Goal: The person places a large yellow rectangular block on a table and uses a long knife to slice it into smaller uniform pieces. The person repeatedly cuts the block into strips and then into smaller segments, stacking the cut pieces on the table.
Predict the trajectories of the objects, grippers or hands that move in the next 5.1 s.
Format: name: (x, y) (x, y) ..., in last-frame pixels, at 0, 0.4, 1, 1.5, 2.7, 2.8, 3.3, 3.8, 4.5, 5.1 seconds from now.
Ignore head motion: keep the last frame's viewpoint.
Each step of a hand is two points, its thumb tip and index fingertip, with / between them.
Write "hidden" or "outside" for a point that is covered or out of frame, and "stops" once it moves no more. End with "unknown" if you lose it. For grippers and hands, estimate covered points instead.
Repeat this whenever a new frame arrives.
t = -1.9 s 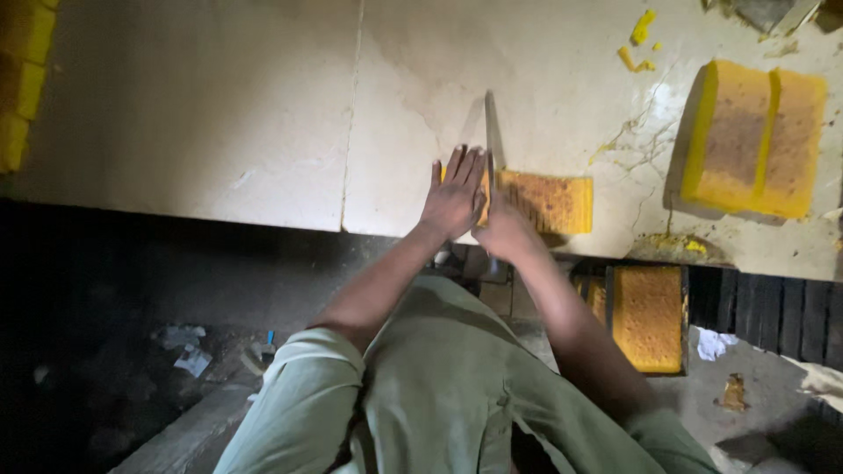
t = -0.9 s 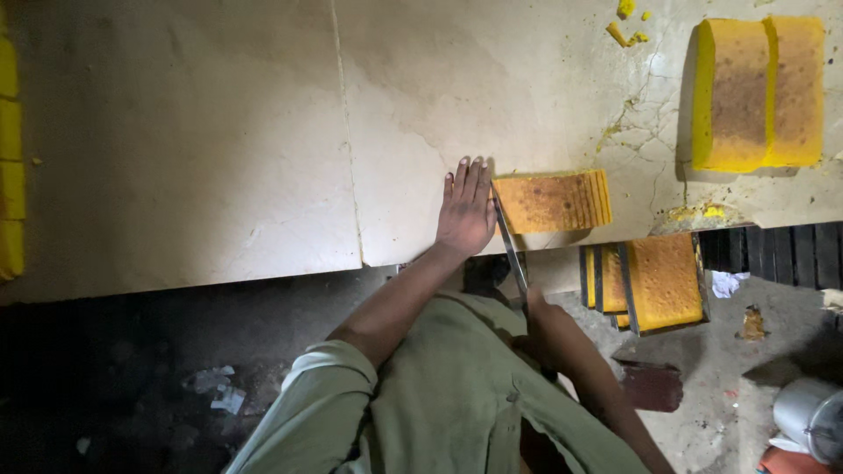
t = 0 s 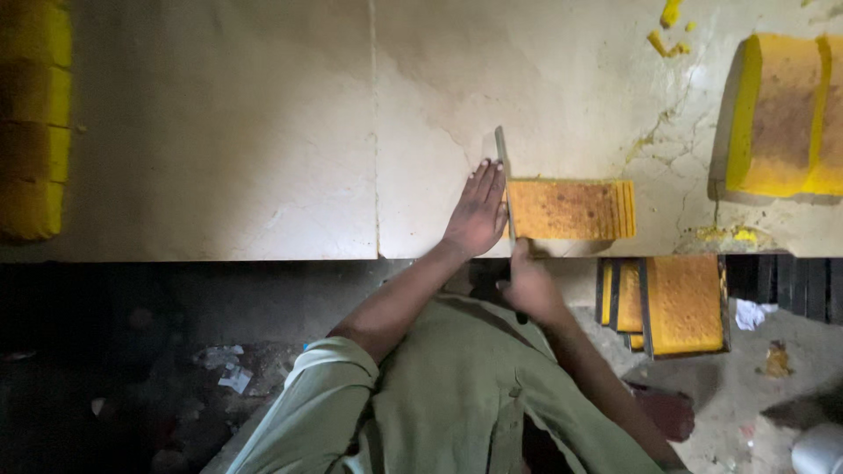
long knife: (510, 221) (519, 266) (509, 247) (501, 199) (490, 203) (492, 233) (499, 199) (647, 211) (667, 184) outside
yellow cake block: (556, 209) (558, 210) (560, 211) (560, 217) (559, 213) (562, 210) (561, 216) (564, 222) (592, 237) outside
left hand: (501, 206)/(496, 165) (501, 207)/(497, 166) (495, 208)/(493, 166) (491, 208)/(491, 169) (481, 209)/(479, 169) (482, 208)/(479, 169) (478, 203)/(465, 177) (485, 192)/(471, 168) (529, 267)/(518, 220) (243, 14)/outside
right hand: (504, 284)/(521, 243) (500, 328)/(518, 275) (496, 317)/(517, 267) (487, 261)/(511, 226) (474, 271)/(496, 246) (475, 289)/(493, 269) (490, 272)/(516, 235) (638, 278)/(644, 268) (647, 245)/(649, 239) outside

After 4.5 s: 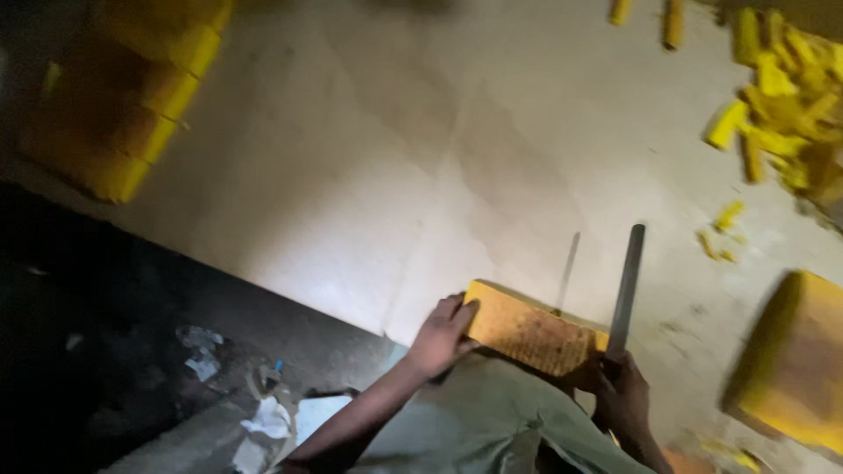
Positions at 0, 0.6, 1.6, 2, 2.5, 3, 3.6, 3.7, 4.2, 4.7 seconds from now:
long knife: (623, 309) (392, 23) (578, 369) (614, 402) (709, 384) (612, 298) (559, 335) (541, 348) (535, 299) (517, 332)
yellow cake block: (533, 334) outside outside outside outside outside outside outside outside hidden
yellow cake block: (788, 358) (788, 358) (788, 358) (788, 358) (793, 321) (554, 302) (514, 314) (501, 321) (459, 314) (471, 308)
left hand: (473, 344)/(474, 297) (309, 65)/(295, 33) (500, 345)/(516, 309) (585, 316)/(616, 295) (757, 267)/(768, 245) (471, 249)/(463, 215) (513, 333)/(548, 282) (504, 337)/(542, 287) (515, 325)/(529, 285) (518, 326)/(530, 285)
right hand: (592, 361)/(597, 357) (385, 76)/(384, 57) (553, 419)/(565, 419) (571, 438)/(586, 437) (658, 397)/(663, 397) (581, 342)/(580, 335) (528, 397)/(547, 379) (512, 401)/(532, 385) (512, 354)/(526, 341) (487, 391)/(508, 375)

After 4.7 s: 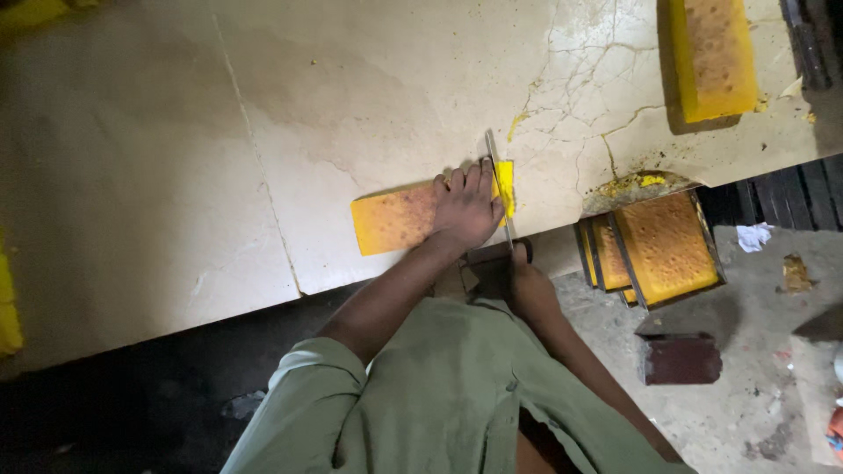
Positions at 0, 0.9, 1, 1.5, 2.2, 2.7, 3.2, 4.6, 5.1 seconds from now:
long knife: (504, 211) (488, 170) (477, 164) (489, 199) (488, 198) (501, 231) (488, 212) (499, 237) (478, 193)
yellow cake trimming: (506, 188) (478, 3) stops
left hand: (498, 203)/(483, 161) (476, 191)/(462, 154) (477, 191)/(461, 153) (477, 191)/(458, 155) (478, 192)/(460, 158) (476, 190)/(459, 158) (473, 192)/(456, 154) stops
right hand: (513, 277)/(522, 251) (502, 229)/(506, 205) (492, 219)/(497, 197) (505, 257)/(511, 222) (499, 260)/(510, 227) (516, 301)/(520, 259) (487, 279)/(507, 231) (502, 304)/(506, 254) (483, 259)/(492, 214)

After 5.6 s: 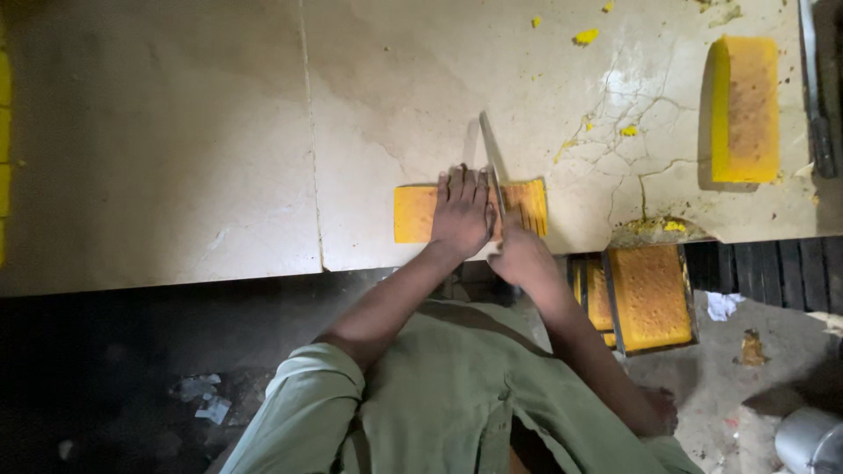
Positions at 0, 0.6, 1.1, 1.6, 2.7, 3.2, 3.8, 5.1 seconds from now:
long knife: (499, 198) (499, 200) (496, 230) (508, 252) (491, 198) (493, 207) (488, 228) (491, 268)
yellow cake block: (470, 211) (472, 211) (475, 205) (477, 205) (489, 211) (489, 206) (490, 208) (492, 218)
left hand: (492, 206)/(482, 168) (491, 205)/(479, 168) (487, 203)/(476, 169) (485, 205)/(474, 168) (484, 210)/(473, 172) (483, 207)/(472, 169) (479, 207)/(469, 173) (470, 216)/(463, 178)
right hand: (493, 261)/(510, 220) (490, 265)/(510, 230) (495, 298)/(507, 259) (502, 314)/(513, 280) (487, 265)/(506, 225) (486, 273)/(504, 231) (488, 288)/(504, 247) (485, 342)/(498, 299)

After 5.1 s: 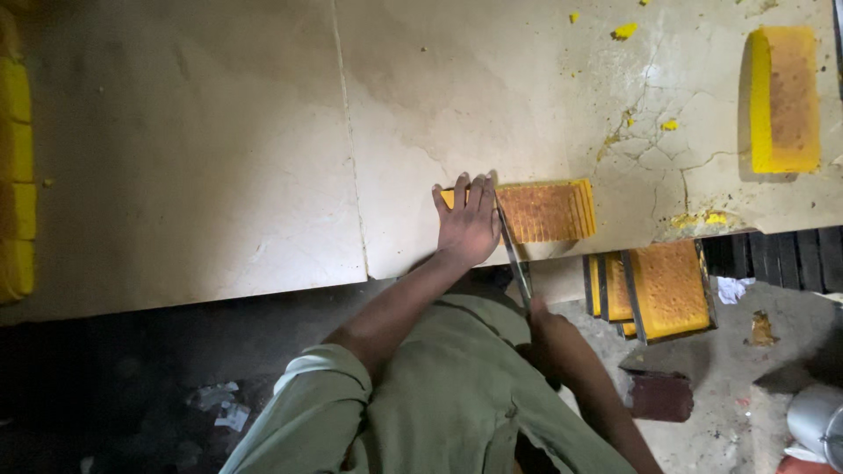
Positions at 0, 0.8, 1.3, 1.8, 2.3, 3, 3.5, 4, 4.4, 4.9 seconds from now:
long knife: (516, 263) (503, 254) (509, 254) (495, 197) (496, 219) (492, 212) (489, 255) (485, 245) (480, 213) (484, 260)
yellow cake block: (518, 213) (522, 210) (529, 211) (531, 215) stops
left hand: (496, 212)/(488, 173) (493, 212)/(485, 174) (492, 213)/(484, 175) (488, 211)/(480, 174) (484, 210)/(476, 173) (479, 212)/(471, 175) (476, 213)/(467, 174) (470, 215)/(464, 176) stops
right hand: (512, 338)/(524, 294) (489, 315)/(513, 280) (494, 315)/(506, 266) (491, 262)/(504, 225) (496, 282)/(511, 240) (487, 271)/(498, 241) (488, 324)/(499, 277) (477, 301)/(489, 262) (474, 275)/(496, 233) (475, 318)/(489, 274)

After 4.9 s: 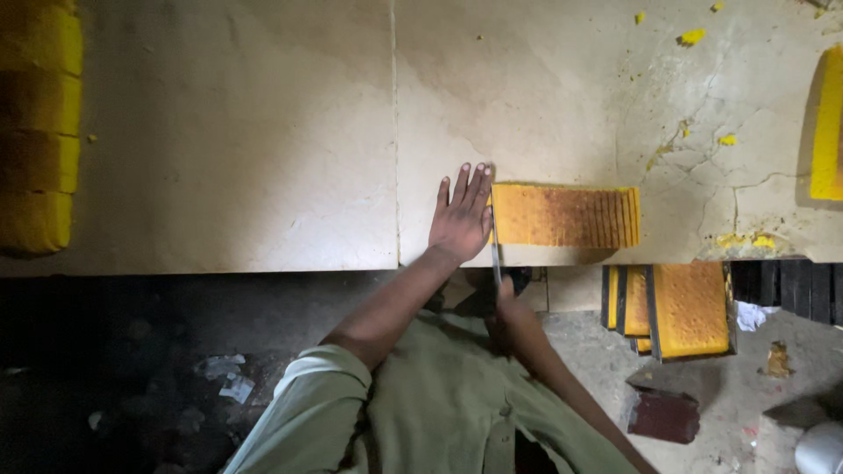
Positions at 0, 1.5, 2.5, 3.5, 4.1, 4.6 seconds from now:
long knife: (497, 257) (509, 200) (627, 188) outside (512, 139) (665, 253)
yellow cake block: (558, 216) (566, 224) (694, 314) outside outside outside
yellow cake end slice: hidden (473, 199) (782, 15) stops
left hand: (487, 209)/(485, 168) (475, 202)/(465, 176) (560, 259)/(562, 199) (226, 58)/(181, 27) (322, 132)/(302, 111) (549, 254)/(540, 211)
right hand: (482, 314)/(501, 271) (492, 271)/(515, 247) (627, 257)/(637, 238) (343, 63)/(338, 38) (557, 173)/(556, 162) (637, 304)/(651, 305)

